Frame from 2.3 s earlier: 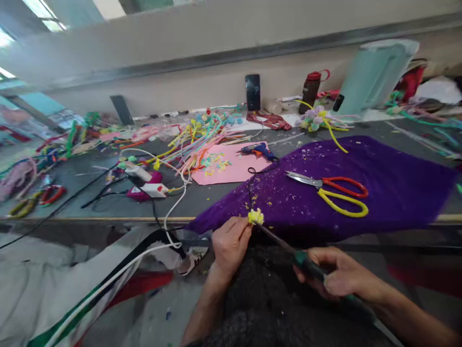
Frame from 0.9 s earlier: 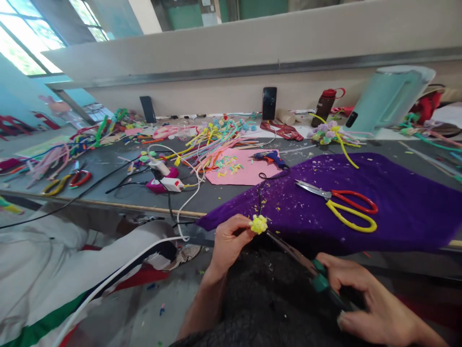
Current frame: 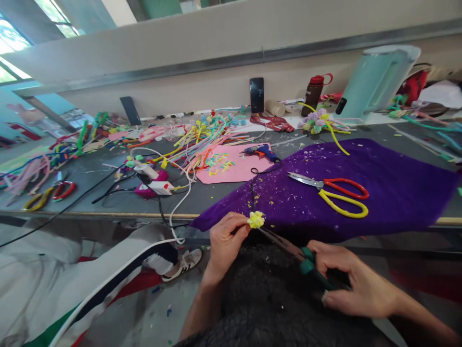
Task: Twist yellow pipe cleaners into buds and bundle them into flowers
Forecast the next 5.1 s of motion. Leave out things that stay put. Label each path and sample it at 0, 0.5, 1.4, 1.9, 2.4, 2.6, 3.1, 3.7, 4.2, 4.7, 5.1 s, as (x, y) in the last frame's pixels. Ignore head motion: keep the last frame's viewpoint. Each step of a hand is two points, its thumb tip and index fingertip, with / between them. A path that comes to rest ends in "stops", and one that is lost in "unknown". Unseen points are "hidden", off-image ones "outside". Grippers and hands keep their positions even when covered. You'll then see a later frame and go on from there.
yellow pipe cleaner bud: (256, 220) (256, 218) (257, 216) (234, 211) (217, 213) (218, 215) (250, 210) (272, 213) (274, 213) (257, 206) (237, 200)
green-handled pliers: (307, 260) (303, 258) (305, 255) (309, 264) (300, 261) (297, 259) (269, 179) (266, 175) stops
left hand: (250, 226)/(253, 226) (249, 225)/(252, 224) (252, 225)/(254, 226) (235, 218)/(237, 219) (220, 222)/(226, 220) (221, 224)/(227, 223) (252, 219)/(256, 220) (267, 220)/(270, 225) (269, 220)/(271, 227) (259, 214)/(262, 215) (244, 207)/(245, 202)
right hand: (328, 297)/(334, 289) (321, 299)/(333, 285) (326, 276)/(322, 274) (327, 304)/(336, 293) (317, 300)/(321, 285) (314, 298)/(317, 283) (276, 194)/(281, 193) (277, 240)/(263, 199) (273, 231)/(262, 210) (271, 231)/(263, 194) (245, 219)/(244, 216)

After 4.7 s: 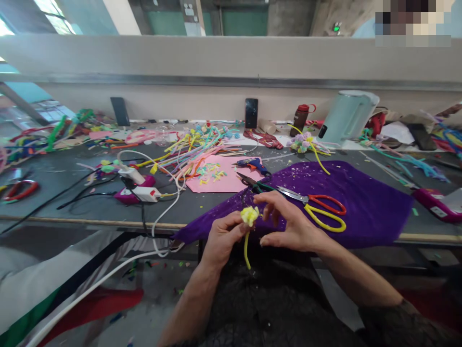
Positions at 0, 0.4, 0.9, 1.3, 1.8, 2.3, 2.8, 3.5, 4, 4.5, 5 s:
yellow pipe cleaner bud: (249, 218) (230, 211) (229, 218) (229, 220) (231, 221) (238, 219) (234, 218) (211, 208) (247, 207) (250, 216) (251, 220)
left hand: (250, 225)/(253, 227) (236, 219)/(238, 213) (236, 224)/(236, 216) (236, 225)/(237, 220) (239, 226)/(240, 219) (240, 227)/(242, 226) (239, 224)/(241, 222) (219, 214)/(220, 212) (253, 222)/(249, 209) (257, 223)/(252, 204) (244, 215)/(251, 207)
right hand: (262, 243)/(256, 206) (237, 230)/(235, 228) (241, 232)/(243, 239) (238, 233)/(238, 235) (242, 231)/(244, 241) (241, 232)/(245, 245) (245, 223)/(237, 238) (284, 236)/(278, 239) (253, 224)/(251, 227) (259, 231)/(260, 234) (260, 232)/(262, 234)

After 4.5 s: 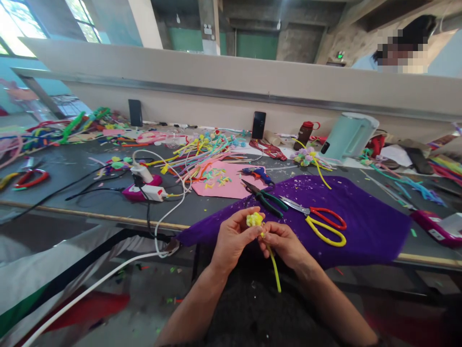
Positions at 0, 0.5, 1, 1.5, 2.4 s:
yellow pipe cleaner bud: (256, 222) (256, 225) (255, 223) (249, 221) (312, 153)
left hand: (262, 228)/(258, 210) (250, 220)/(257, 212) (251, 226)/(254, 210) (252, 223)/(250, 206) (257, 228)/(256, 224)
right hand: (263, 237)/(264, 240) (264, 238)/(265, 241) (267, 239)/(266, 238) (270, 245)/(269, 245) (314, 159)/(316, 157)

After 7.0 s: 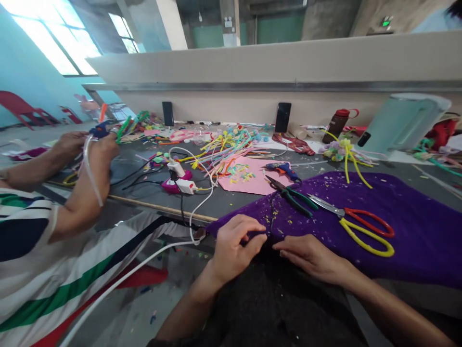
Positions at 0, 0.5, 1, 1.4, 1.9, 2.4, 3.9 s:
left hand: (261, 239)/(263, 234) (260, 214)/(260, 210) (259, 214)/(261, 213) (258, 212)/(260, 211) (265, 206)/(265, 205) (262, 198)/(263, 202) (274, 171)/(276, 172)
right hand: (285, 254)/(280, 259) (289, 241)/(274, 238) (283, 211)/(280, 218) (298, 184)/(293, 190) (304, 185)/(301, 191) (311, 179)/(312, 190) (301, 171)/(298, 176)

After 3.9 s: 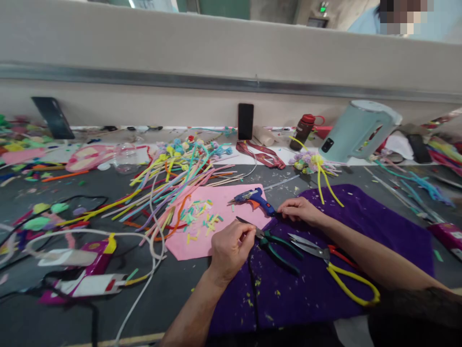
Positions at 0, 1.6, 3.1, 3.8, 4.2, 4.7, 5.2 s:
bunch of yellow pipe cleaner buds: (320, 167) (321, 161) hidden (262, 210) (247, 229) (238, 244) (234, 218)
left hand: (252, 232)/(255, 232) (264, 240)/(258, 248) (258, 234)/(255, 243) (264, 240)/(268, 253) (243, 233)/(261, 241) (238, 226)/(251, 238) (243, 226)/(246, 231)
right hand: (282, 211)/(278, 213) (318, 175)/(321, 177) unknown

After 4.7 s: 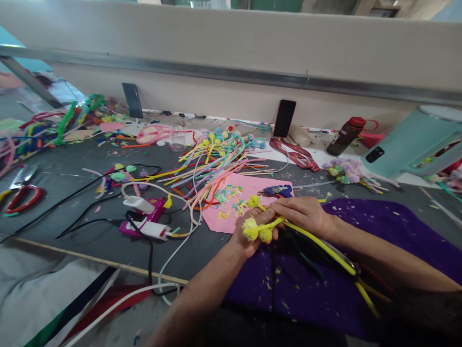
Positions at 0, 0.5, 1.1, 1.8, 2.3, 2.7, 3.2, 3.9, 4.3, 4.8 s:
bunch of yellow pipe cleaner buds: (269, 226) (267, 203) (252, 201) (255, 200) (255, 201) (253, 199) (258, 200) (254, 198) (250, 220) (252, 264)
green-handled pliers: (296, 245) (296, 245) (296, 245) (296, 245) (296, 245) (296, 245) (295, 230) (373, 225) stops
blue glue gun: (279, 191) (279, 191) (283, 193) (292, 187) (298, 182) (279, 187) stops
red and yellow scissors: (358, 275) (358, 275) (358, 275) (358, 275) (358, 275) (358, 275) (358, 275) (358, 275) (365, 272) (381, 269)
left hand: (274, 209)/(282, 223) (277, 211)/(277, 217) (254, 197)/(262, 208) (261, 200)/(267, 212) (260, 200)/(267, 213) (258, 197)/(265, 208) (264, 200)/(269, 210) (266, 203)/(272, 203) (257, 234)/(264, 239) (246, 276)/(246, 266)
right hand: (286, 217)/(272, 211) (279, 214)/(283, 225) (301, 192)/(300, 196) (299, 192)/(301, 198) (303, 186)/(302, 190) (290, 197)/(291, 191) (307, 236)/(303, 232) (383, 233)/(384, 227) (350, 269)/(350, 258) (368, 263)/(372, 257)

